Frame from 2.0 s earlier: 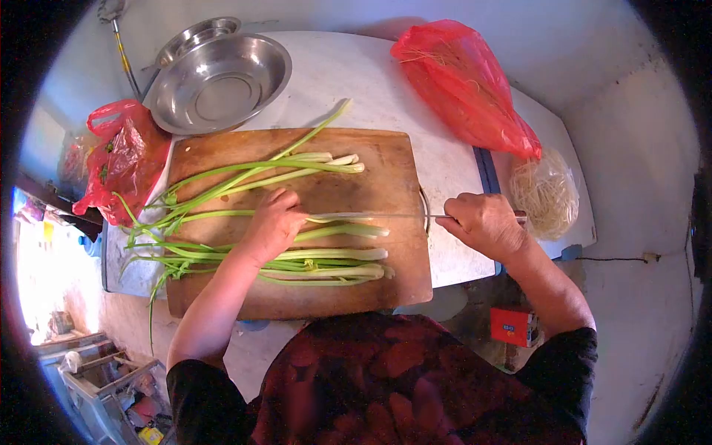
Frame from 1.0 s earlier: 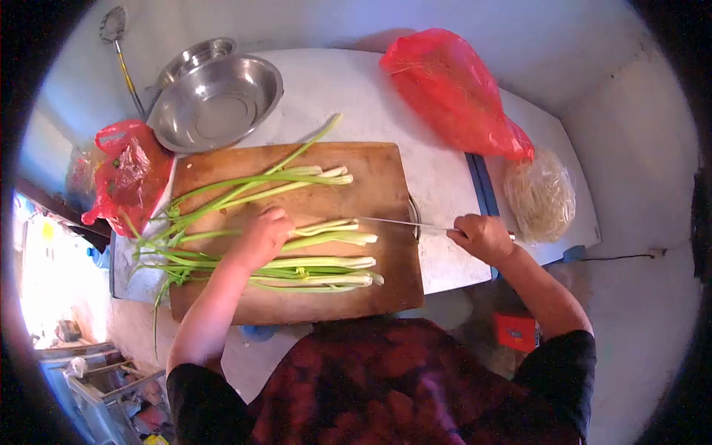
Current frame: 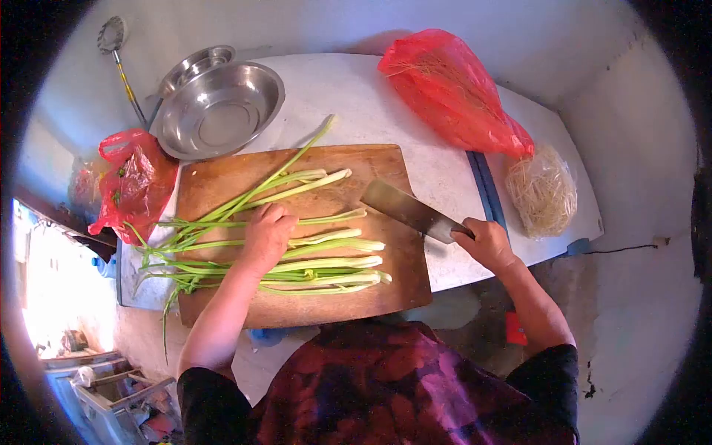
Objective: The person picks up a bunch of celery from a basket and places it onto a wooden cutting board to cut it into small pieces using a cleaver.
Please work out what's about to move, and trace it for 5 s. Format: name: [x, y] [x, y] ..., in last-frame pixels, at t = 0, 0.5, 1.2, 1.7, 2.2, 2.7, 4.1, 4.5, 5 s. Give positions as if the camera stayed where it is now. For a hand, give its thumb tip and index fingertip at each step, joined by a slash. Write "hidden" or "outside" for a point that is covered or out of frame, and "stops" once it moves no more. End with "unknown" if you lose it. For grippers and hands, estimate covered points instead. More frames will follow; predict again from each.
steel cleaver: [412, 211] [384, 205] [357, 203] [381, 197] [423, 211] [422, 216] [356, 203] [355, 192] [353, 199]
left hand: [289, 228]/[294, 223] [286, 232]/[291, 231] [284, 230]/[289, 227] [286, 231]/[289, 226] [288, 229]/[289, 227] [273, 203]/[273, 195] [272, 224]/[277, 216] stops
right hand: [454, 235]/[465, 234] [435, 221]/[452, 219] [407, 199]/[422, 188] [427, 192]/[435, 182] [469, 218]/[480, 214] [464, 231]/[475, 231] [404, 201]/[417, 194] [408, 193]/[423, 186] [406, 197]/[421, 189]

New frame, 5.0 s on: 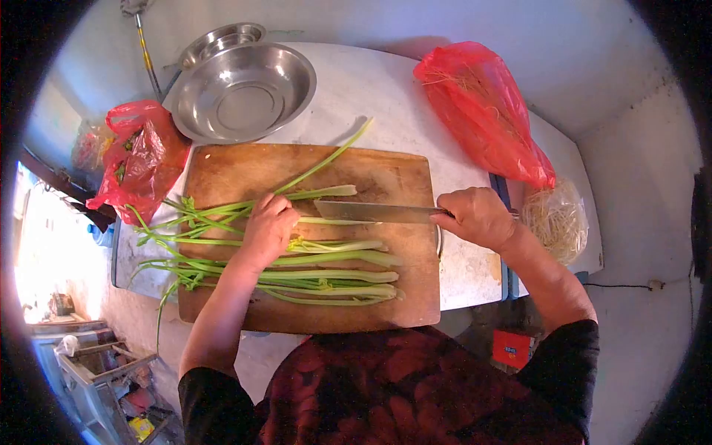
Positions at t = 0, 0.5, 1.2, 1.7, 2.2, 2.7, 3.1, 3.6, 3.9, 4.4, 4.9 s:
steel cleaver: [380, 212] [376, 210] [410, 220] [425, 223] [418, 219] [417, 218] [416, 219] [425, 233] [430, 229] [407, 203] [386, 204]
long celery stalk: [286, 187] [286, 187] [286, 187] [288, 190] [273, 179] [269, 144] [270, 182] stops
left hand: [290, 222]/[292, 221] [290, 223]/[292, 219] [291, 225]/[292, 224] [274, 210]/[275, 199] [271, 183]/[269, 181] [266, 156]/[268, 144] [246, 212]/[248, 205] [291, 215]/[295, 213] [290, 230]/[292, 231] [291, 207]/[295, 198] [289, 209]/[291, 204]
right hand: [436, 219]/[451, 213] [429, 214]/[440, 205] [458, 229]/[468, 224] [461, 239]/[471, 237] [458, 241]/[470, 242] [456, 245]/[468, 246] [456, 245]/[467, 245] [467, 256]/[478, 256] [479, 256]/[491, 256] [455, 225]/[472, 227] [440, 220]/[453, 217]

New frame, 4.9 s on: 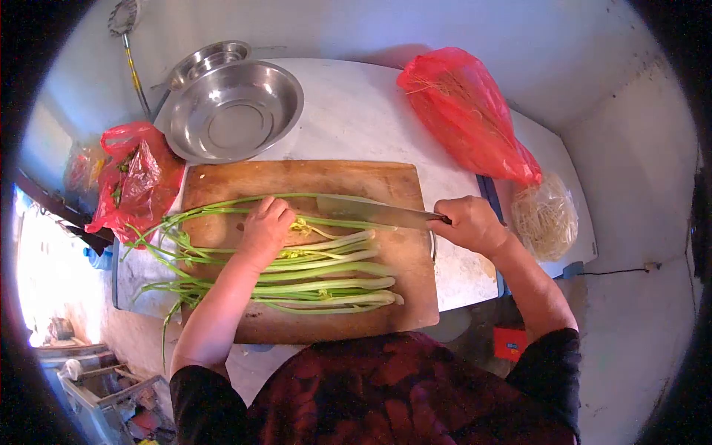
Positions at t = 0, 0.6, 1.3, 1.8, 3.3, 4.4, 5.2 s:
steel cleaver: [378, 212] [368, 212] [376, 213] [427, 227] [396, 194] [379, 199] [373, 192]
long celery stalk: [265, 197] [265, 197] [265, 197] [265, 197] [266, 199] [271, 215] [272, 215]
left hand: [285, 224]/[287, 219] [286, 221]/[289, 217] [283, 220]/[288, 213] [286, 220]/[289, 213] [287, 201]/[292, 197] [298, 208]/[296, 208] [301, 210]/[305, 205]
right hand: [431, 224]/[443, 220] [422, 223]/[436, 217] [425, 221]/[436, 213] [476, 241]/[484, 238] [443, 210]/[456, 209] [431, 205]/[447, 200] [425, 192]/[426, 178]

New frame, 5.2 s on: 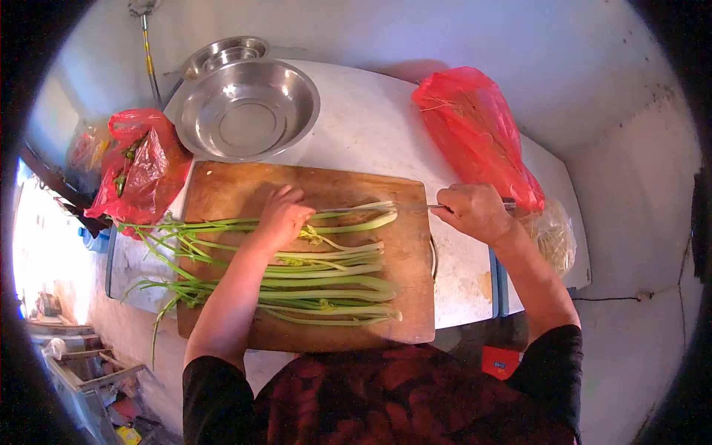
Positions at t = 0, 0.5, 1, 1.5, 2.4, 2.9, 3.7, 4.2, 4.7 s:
steel cleaver: [384, 208] [387, 206] [416, 205] [447, 229] [417, 228] [416, 237] [379, 247] [356, 263] [360, 261]
bunch of celery: [276, 269] [277, 270] [274, 269] [282, 270] [298, 269] [301, 272] [280, 273] stops
left hand: [309, 219]/[313, 214] [305, 215]/[310, 212] [305, 216]/[309, 214] [308, 250]/[306, 228] [334, 302]/[337, 232] [342, 289]/[321, 231] [338, 271]/[322, 225] [341, 281]/[323, 235] [338, 276]/[322, 232]
right hand: [435, 213]/[437, 199] [437, 204]/[442, 196] [461, 205]/[468, 201] [479, 265]/[487, 267] [439, 270]/[446, 266] [435, 283]/[439, 279] [402, 298]/[409, 288] [400, 326]/[405, 319] [403, 324]/[408, 316]

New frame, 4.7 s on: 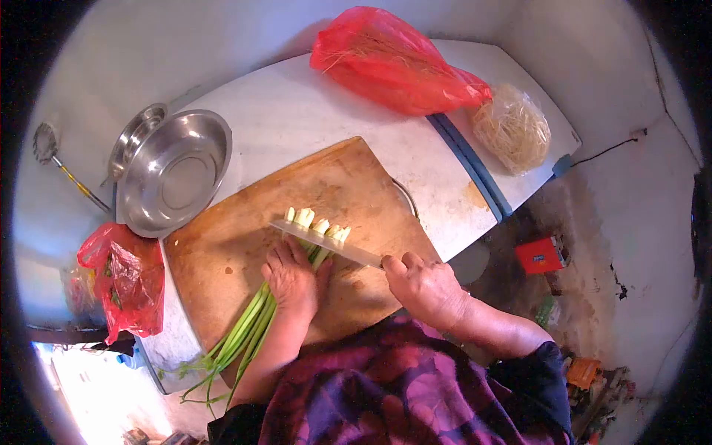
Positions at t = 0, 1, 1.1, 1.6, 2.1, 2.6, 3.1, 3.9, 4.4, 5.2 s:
steel cleaver: [327, 243] [317, 226] [305, 223] [314, 218] [321, 255] [298, 241] [316, 223] [314, 244] [298, 228] [278, 254]
bunch of celery: [271, 291] [273, 291] [271, 291] [266, 301] [265, 308] [262, 314] [258, 299] [258, 312] [255, 317] [252, 320]
left hand: [324, 264]/[286, 235] [324, 264]/[285, 237] [325, 263]/[286, 238] [321, 266]/[277, 238] [319, 282]/[272, 260] [314, 280]/[274, 261] [313, 271]/[280, 241] [304, 289]/[267, 264] [304, 288]/[270, 263] [304, 283]/[275, 264]
right hand: [400, 278]/[399, 268] [382, 245]/[380, 236] [370, 241]/[370, 233] [378, 252]/[383, 248] [392, 277]/[392, 271] [359, 255]/[362, 249] [373, 255]/[380, 248] [376, 267]/[378, 256] [353, 258]/[356, 248] [337, 277]/[340, 267]

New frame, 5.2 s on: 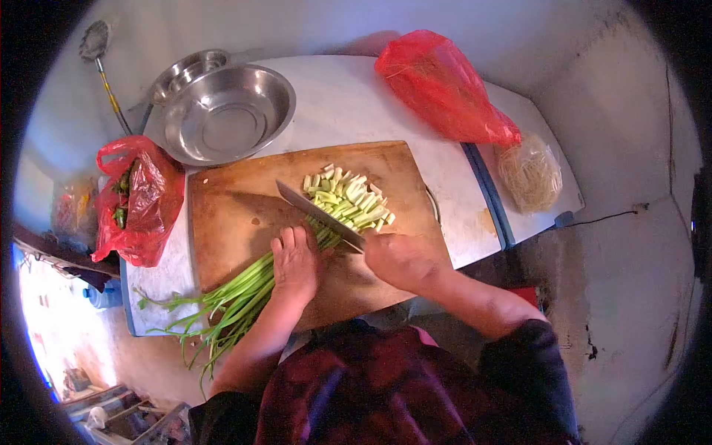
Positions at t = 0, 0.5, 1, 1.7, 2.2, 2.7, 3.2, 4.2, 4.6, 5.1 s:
steel cleaver: [320, 216] [333, 224] [321, 233] [330, 205] [316, 220] [305, 217] [308, 237] [298, 255] [281, 235] [303, 226]
bunch of celery: [265, 278] [253, 280] [251, 286] [253, 269] [247, 278] [247, 280] [241, 284] [231, 296] [232, 299] [234, 280]
left hand: [327, 255]/[305, 228] [315, 286]/[277, 227] [297, 277]/[272, 246] [302, 258]/[280, 228] [296, 261]/[279, 234] [290, 261]/[269, 232] [286, 272]/[271, 245] [281, 279]/[265, 263] [278, 276]/[261, 257] [282, 254]/[272, 232]
right hand: [372, 250]/[375, 243] [388, 268]/[396, 263] [374, 265]/[381, 256] [381, 250]/[390, 244] [363, 254]/[372, 246] [364, 261]/[372, 255] [361, 265]/[368, 259] [350, 291]/[358, 286] [321, 275]/[330, 270] [350, 271]/[361, 270]

